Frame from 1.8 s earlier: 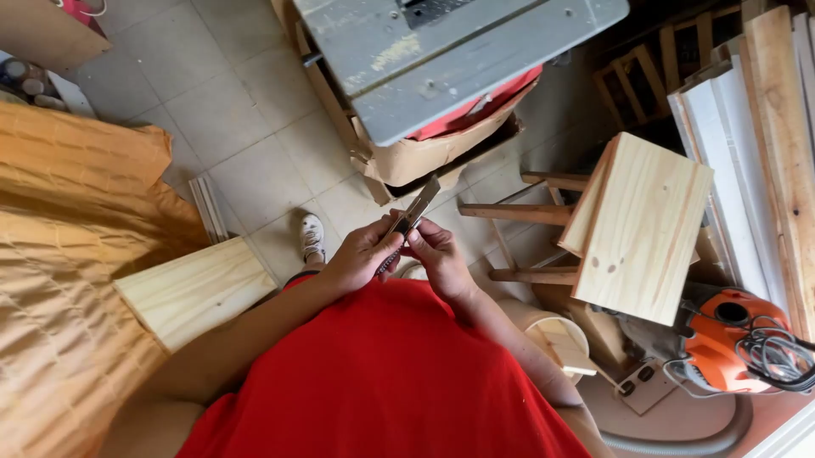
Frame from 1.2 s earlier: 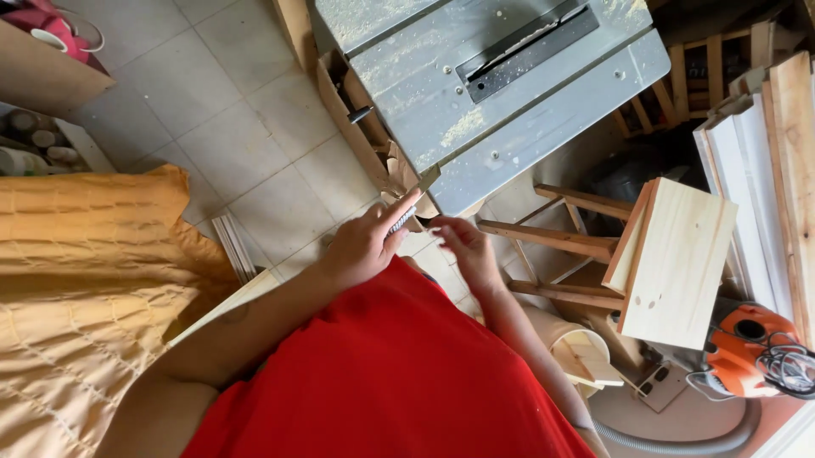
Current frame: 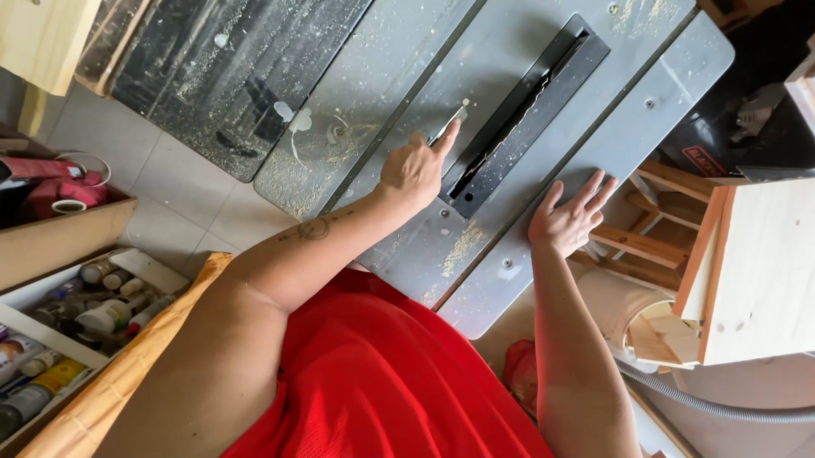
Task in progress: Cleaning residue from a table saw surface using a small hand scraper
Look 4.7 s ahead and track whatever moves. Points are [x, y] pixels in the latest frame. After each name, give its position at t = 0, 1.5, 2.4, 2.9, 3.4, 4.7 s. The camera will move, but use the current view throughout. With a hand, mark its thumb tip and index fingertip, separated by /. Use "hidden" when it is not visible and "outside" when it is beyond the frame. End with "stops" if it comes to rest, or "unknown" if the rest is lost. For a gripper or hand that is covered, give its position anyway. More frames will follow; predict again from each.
small hand scraper (utility knife): [438, 135] [450, 124] [315, 171] [243, 226] [241, 225] [311, 202]
left hand: [426, 160]/[456, 120] [432, 147]/[466, 111] [309, 203]/[323, 149] [240, 248]/[243, 192] [244, 239]/[238, 195] [323, 227]/[304, 183]
right hand: [558, 184]/[602, 174] [554, 186]/[601, 174] [558, 184]/[599, 172] [332, 235]/[339, 179] unknown

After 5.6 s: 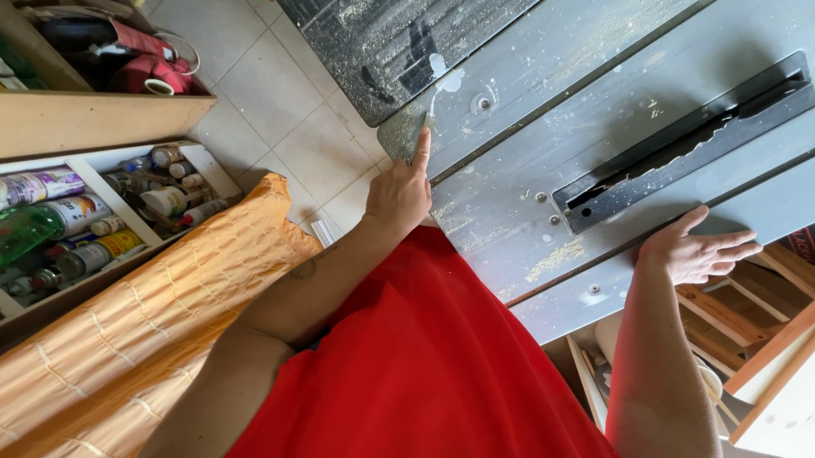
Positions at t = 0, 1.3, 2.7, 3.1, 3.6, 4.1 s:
small hand scraper (utility knife): [423, 149] [431, 123] [433, 102] [437, 101] [443, 110] [465, 114]
left hand: [426, 183]/[423, 131] [431, 151]/[434, 99] [420, 140]/[446, 90] [421, 141]/[448, 90] [431, 144]/[459, 95] [448, 147]/[478, 100]

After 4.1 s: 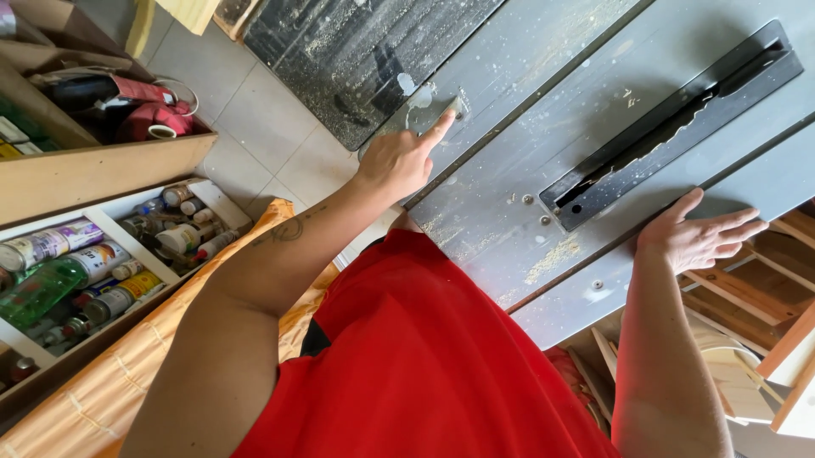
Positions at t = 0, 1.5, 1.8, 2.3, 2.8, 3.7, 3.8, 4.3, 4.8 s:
small hand scraper (utility knife): [441, 123] [453, 127] [453, 136] [455, 116] [454, 109] [460, 135] [466, 129] [465, 140] [468, 142]
left hand: [429, 158]/[451, 109] [446, 165]/[461, 112] [454, 172]/[459, 117] [455, 158]/[455, 104] [450, 149]/[458, 88] [465, 167]/[462, 115] [468, 164]/[465, 112] [470, 168]/[462, 116] [478, 162]/[462, 113]

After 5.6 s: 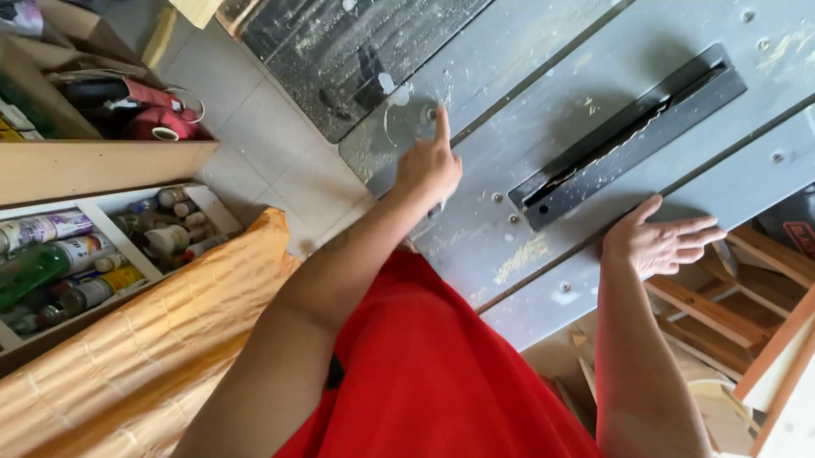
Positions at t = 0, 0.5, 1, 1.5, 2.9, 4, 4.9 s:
small hand scraper (utility knife): [441, 130] [392, 168] [394, 156] [409, 147] [290, 187] [399, 193] [405, 185]
left hand: [454, 152]/[438, 105] [377, 196]/[404, 155] [381, 181]/[409, 141] [386, 176]/[419, 139] [294, 206]/[295, 155] [394, 217]/[409, 182] [400, 210]/[414, 175]
right hand: [662, 197]/[716, 224] [664, 197]/[716, 223] [667, 196]/[720, 223] [666, 196]/[720, 223] [333, 233]/[339, 218] [663, 247]/[650, 258] [667, 248]/[651, 258]

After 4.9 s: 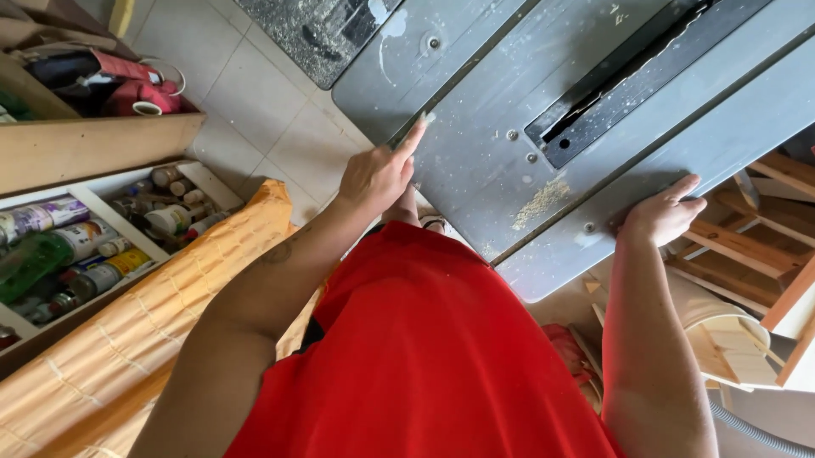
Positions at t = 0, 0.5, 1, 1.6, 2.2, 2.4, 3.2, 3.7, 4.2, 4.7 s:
small hand scraper (utility knife): [413, 136] [461, 144] [375, 177] [413, 156] [415, 146] [438, 133] [420, 149] [475, 154] stops
left hand: [409, 164]/[421, 124] [455, 162]/[472, 124] [374, 198]/[386, 155] [406, 183]/[427, 148] [408, 174]/[428, 140] [423, 164]/[445, 128] [410, 173]/[435, 139] [463, 183]/[489, 149] [461, 178]/[488, 142] [459, 176]/[483, 141]
right hand: [703, 180]/[681, 194] [702, 183]/[685, 195] [353, 265]/[360, 233] [486, 202]/[498, 190] [646, 169]/[712, 188] [647, 169]/[713, 188] [646, 169]/[713, 188] stops

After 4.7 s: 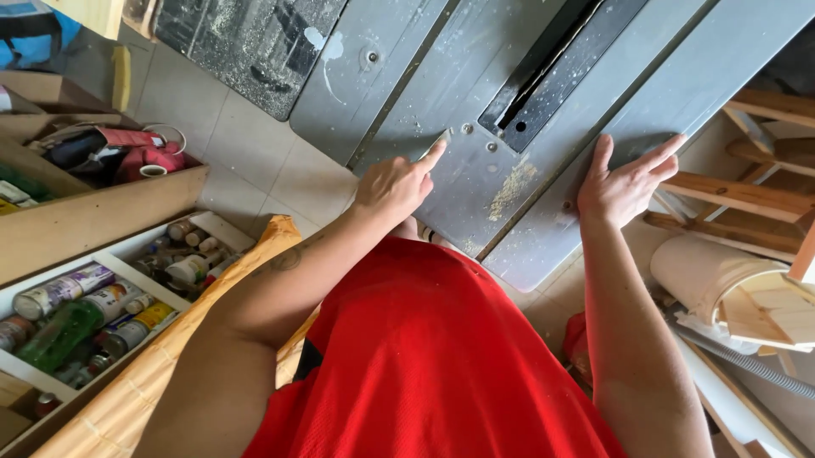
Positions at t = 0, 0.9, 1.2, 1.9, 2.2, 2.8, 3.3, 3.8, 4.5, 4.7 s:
small hand scraper (utility knife): [434, 149] [436, 145] [433, 148] [346, 165] [337, 181] [455, 230] [464, 222] [464, 225] [467, 224] [480, 222]
left hand: [426, 176]/[441, 138] [430, 174]/[447, 134] [427, 174]/[447, 135] [352, 181]/[354, 142] [347, 188]/[348, 146] [438, 244]/[470, 226] [449, 241]/[476, 224] [448, 241]/[477, 224] [453, 242]/[482, 223] [461, 244]/[489, 227]
right hand: [607, 131]/[682, 138] [605, 132]/[683, 139] [607, 133]/[684, 140] [477, 167]/[522, 118] [339, 268]/[333, 222] [594, 222]/[608, 217] [578, 218]/[574, 230] stops

